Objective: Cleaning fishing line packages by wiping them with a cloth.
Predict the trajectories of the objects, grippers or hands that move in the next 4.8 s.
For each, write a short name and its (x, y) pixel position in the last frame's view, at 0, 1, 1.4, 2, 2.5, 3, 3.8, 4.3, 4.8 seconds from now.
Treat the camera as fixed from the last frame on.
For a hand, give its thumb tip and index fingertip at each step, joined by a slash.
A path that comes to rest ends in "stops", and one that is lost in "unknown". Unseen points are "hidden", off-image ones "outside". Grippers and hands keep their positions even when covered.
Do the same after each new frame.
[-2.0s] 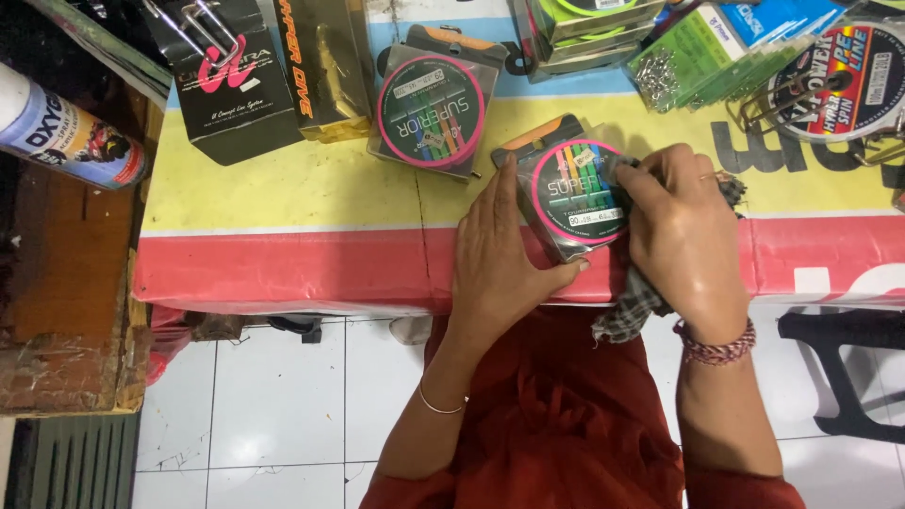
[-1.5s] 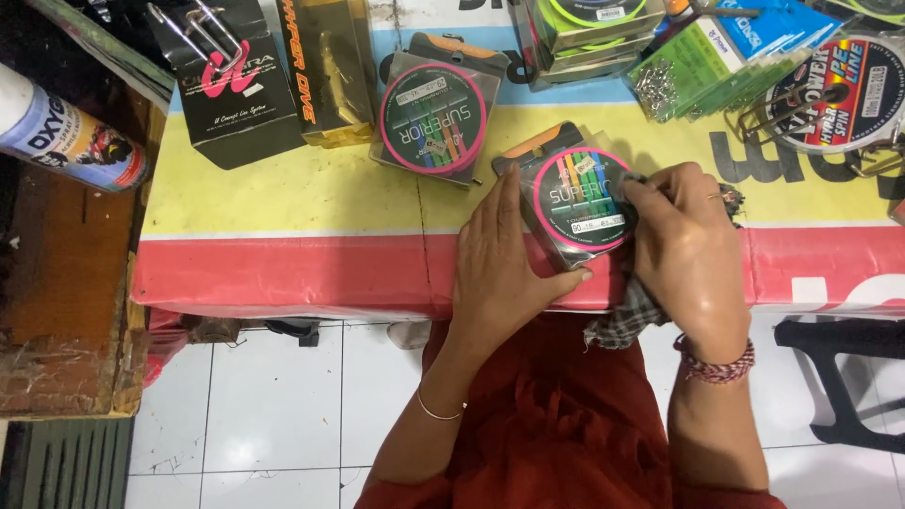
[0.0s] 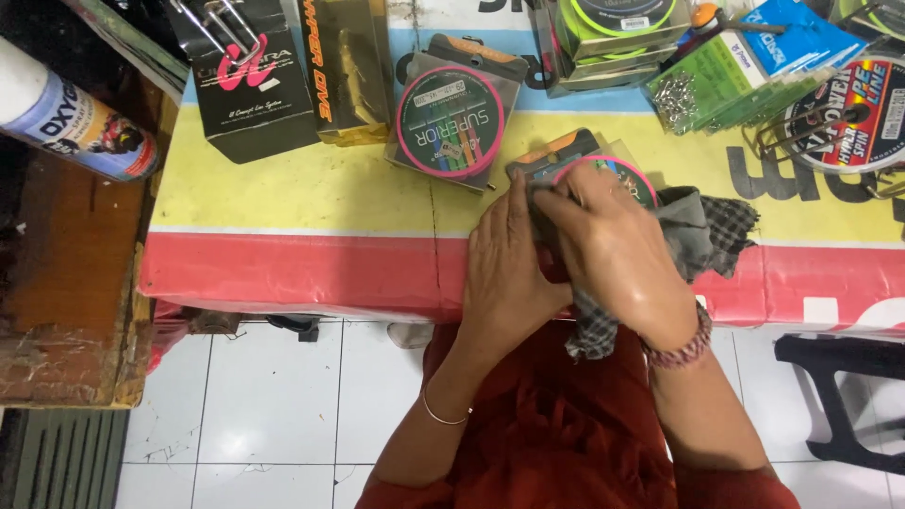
grey checkered cloth: (672, 252) (648, 271) (655, 299) (686, 247) (661, 298) (650, 305) (694, 252) (701, 251) (694, 251)
left hand: (578, 275)/(519, 175) (604, 286)/(532, 175) (600, 287)/(528, 172) (600, 286)/(526, 173) (602, 288)/(526, 172) (600, 286)/(525, 172) (596, 283)/(530, 176) (596, 285)/(530, 174) (605, 288)/(540, 177)
right hand: (556, 215)/(546, 202) (630, 160)/(622, 144) (646, 216)/(639, 196) (582, 191)/(566, 174) (649, 210)/(637, 183) (648, 217)/(633, 194) (623, 273)/(609, 244) (625, 271)/(613, 238) (658, 270)/(638, 235)

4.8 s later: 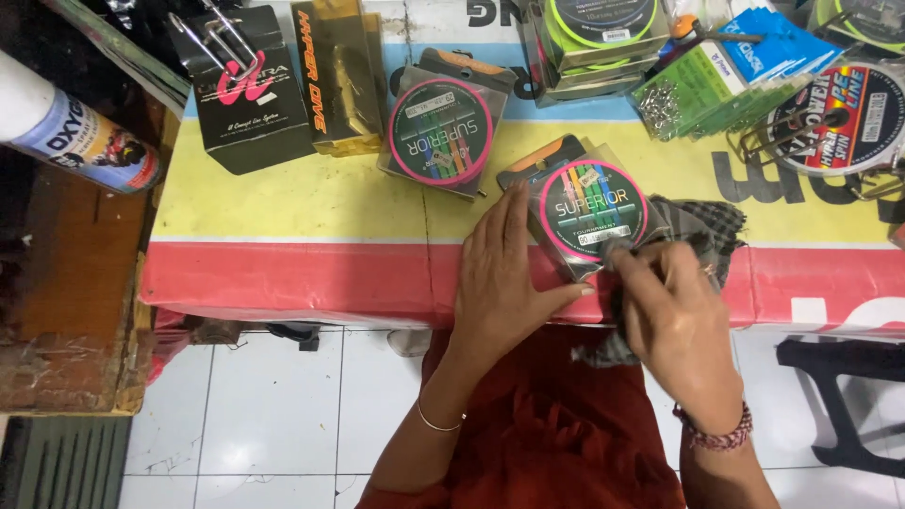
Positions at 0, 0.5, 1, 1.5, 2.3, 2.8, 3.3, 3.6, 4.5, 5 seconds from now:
pink-rimmed Superior fishing line package: (584, 206) (589, 206) (588, 207) (587, 207) (594, 210) (603, 206) (611, 198) (596, 196) (591, 203) (591, 203)
grey checkered cloth: (676, 254) (685, 259) (682, 265) (687, 270) (658, 291) (652, 297) (628, 300) (661, 280) (613, 297) (617, 296)
left hand: (592, 292)/(525, 185) (588, 289)/(520, 182) (587, 287)/(517, 180) (594, 291)/(517, 184) (614, 289)/(574, 179) (614, 276)/(573, 172) (614, 275)/(585, 171) (561, 250)/(575, 170) (588, 248)/(575, 179) (586, 250)/(575, 183)
right hand: (643, 274)/(622, 239) (602, 280)/(581, 263) (595, 286)/(574, 270) (627, 279)/(606, 250) (682, 265)/(675, 248) (669, 241)/(676, 241) (633, 243)/(641, 240) (596, 261)/(601, 257) (662, 219)/(675, 225) (672, 215)/(687, 220)

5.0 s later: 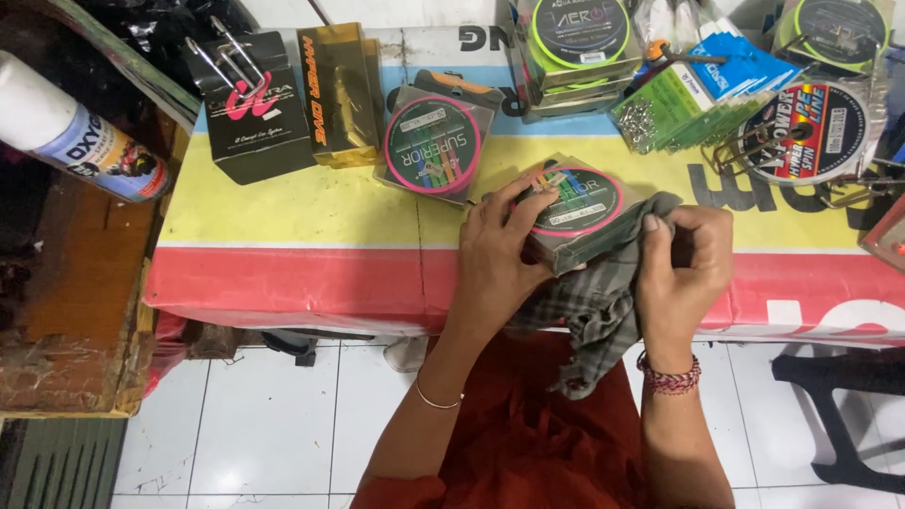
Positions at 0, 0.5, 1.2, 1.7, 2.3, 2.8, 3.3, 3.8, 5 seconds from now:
pink-rimmed Superior fishing line package: (573, 209) (571, 211) (593, 234) (570, 240) (565, 240) stops
grey checkered cloth: (600, 297) (600, 297) (620, 312) (651, 279) (645, 277) (647, 277) (645, 276) (638, 271) (636, 264)
left hand: (569, 254)/(557, 191) (563, 254)/(556, 192) (522, 231)/(537, 185) (588, 316)/(571, 202) (571, 300)/(566, 208) (570, 298)/(565, 209) (568, 295)/(566, 209) (571, 293)/(562, 208) (558, 291)/(553, 208)
right hand: (648, 220)/(662, 224) (658, 215)/(668, 219) (645, 270)/(679, 249) (597, 286)/(599, 273) (583, 291)/(584, 290) (578, 297)/(579, 295) (585, 292)/(584, 292) (596, 276)/(597, 277) (587, 290)/(590, 288)

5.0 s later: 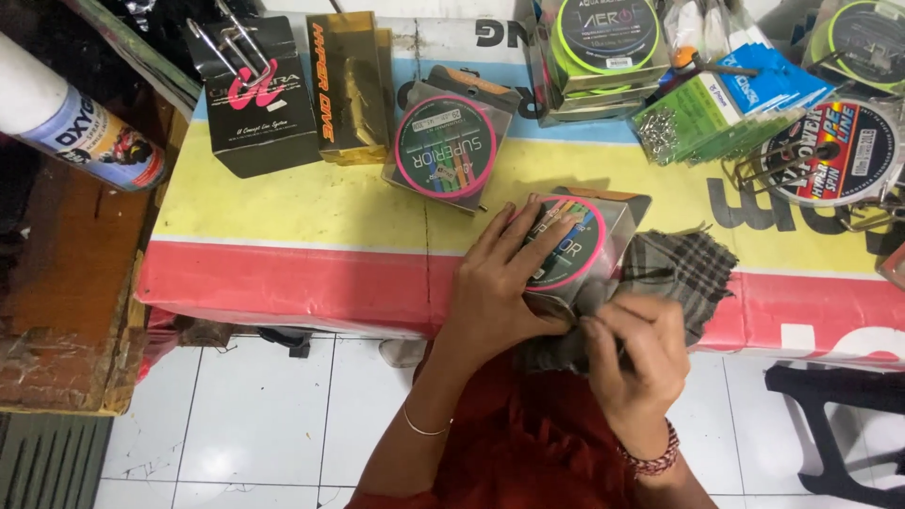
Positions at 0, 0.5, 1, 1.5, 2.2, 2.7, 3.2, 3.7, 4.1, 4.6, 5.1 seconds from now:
grey checkered cloth: (653, 286) (614, 309) (597, 329) (599, 326) (619, 304) (602, 329) (606, 326) (610, 315) (656, 297) (654, 291) (656, 302)
left hand: (567, 306)/(570, 222) (583, 319)/(570, 226) (576, 318)/(571, 228) (584, 318)/(569, 228) (575, 310)/(576, 222) (573, 313)/(577, 221) (586, 313)/(580, 227) (550, 308)/(535, 235) (532, 248)/(537, 280) (516, 234)/(548, 253) (514, 226)/(538, 263)
right hand: (601, 309)/(603, 307) (622, 268)/(622, 272) (639, 242)/(639, 247) (637, 239)/(635, 248) (618, 266)/(617, 275) (633, 243)/(635, 251) (649, 234)/(644, 240) (673, 258)/(665, 253) (555, 285)/(558, 285) (574, 261)/(580, 258) (570, 267)/(578, 251)

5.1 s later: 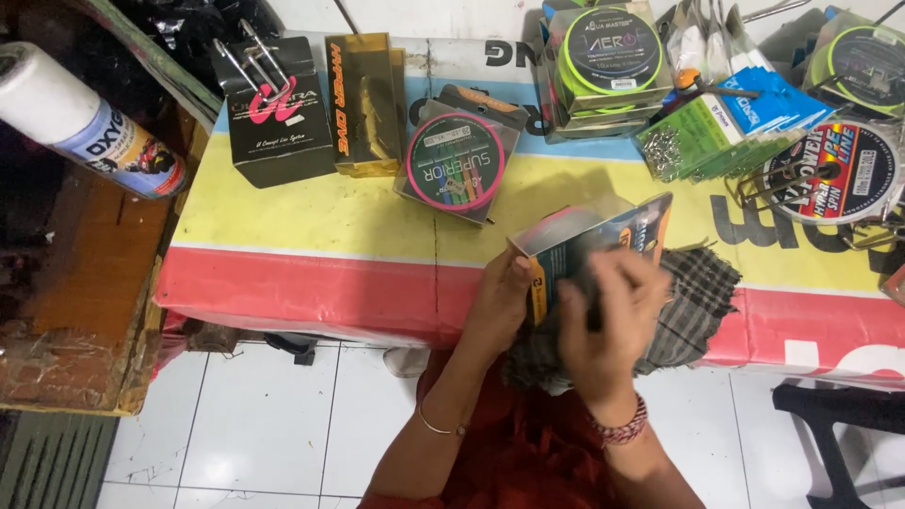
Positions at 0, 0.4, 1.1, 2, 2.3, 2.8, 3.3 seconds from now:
pink-rimmed Superior fishing line package: (588, 259) (583, 261) (576, 265) (578, 248) (565, 262) (565, 242) (562, 240)
grey checkered cloth: (658, 314) (644, 316) (635, 314) (641, 312) (643, 308) (643, 320) (645, 320)
left hand: (520, 237)/(542, 274) (512, 243)/(530, 289) (517, 249)/(547, 287) (501, 259)/(534, 275) (513, 251)/(531, 275) (483, 240)/(527, 237) (472, 240)/(519, 227)
right hand: (573, 279)/(582, 263) (579, 287)/(585, 259) (593, 290)/(604, 239) (543, 319)/(528, 291) (580, 277)/(588, 230) (590, 314)/(570, 287) (599, 314)/(575, 284)

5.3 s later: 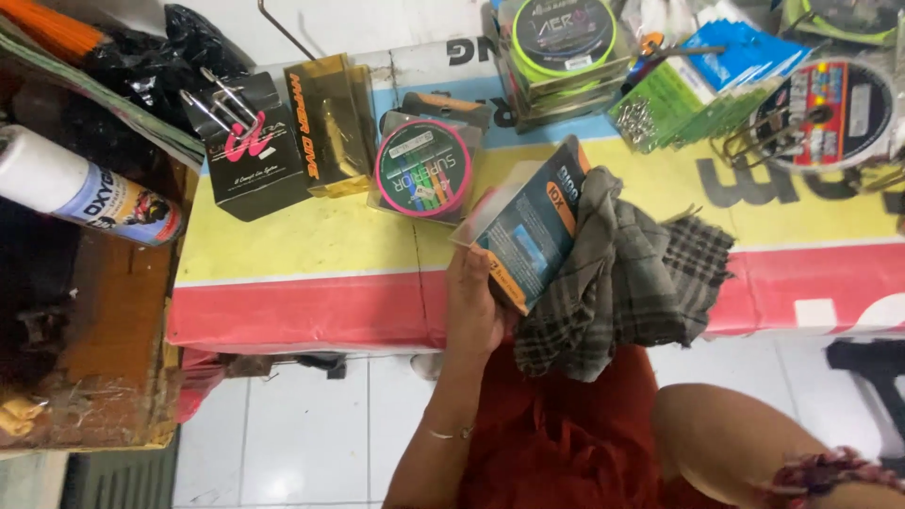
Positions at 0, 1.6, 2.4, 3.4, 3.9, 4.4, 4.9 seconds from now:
pink-rimmed Superior fishing line package: (529, 229) (534, 224) (532, 220) (526, 242) (533, 251) stops
grey checkered cloth: (622, 280) (622, 280) (623, 297) (618, 301) (594, 299) (592, 295) (584, 297)
left hand: (479, 255)/(494, 192) (479, 252)/(487, 204) (458, 240)/(490, 220) (480, 238)/(505, 192) (498, 260)/(508, 202) (487, 257)/(507, 210) (488, 255)/(510, 220)
right hand: (758, 429)/(729, 336) (836, 323)/(751, 282) (534, 280)/(527, 251) (581, 230)/(574, 202) (607, 205)/(604, 173) (611, 194)/(607, 167) (593, 205)/(591, 179)

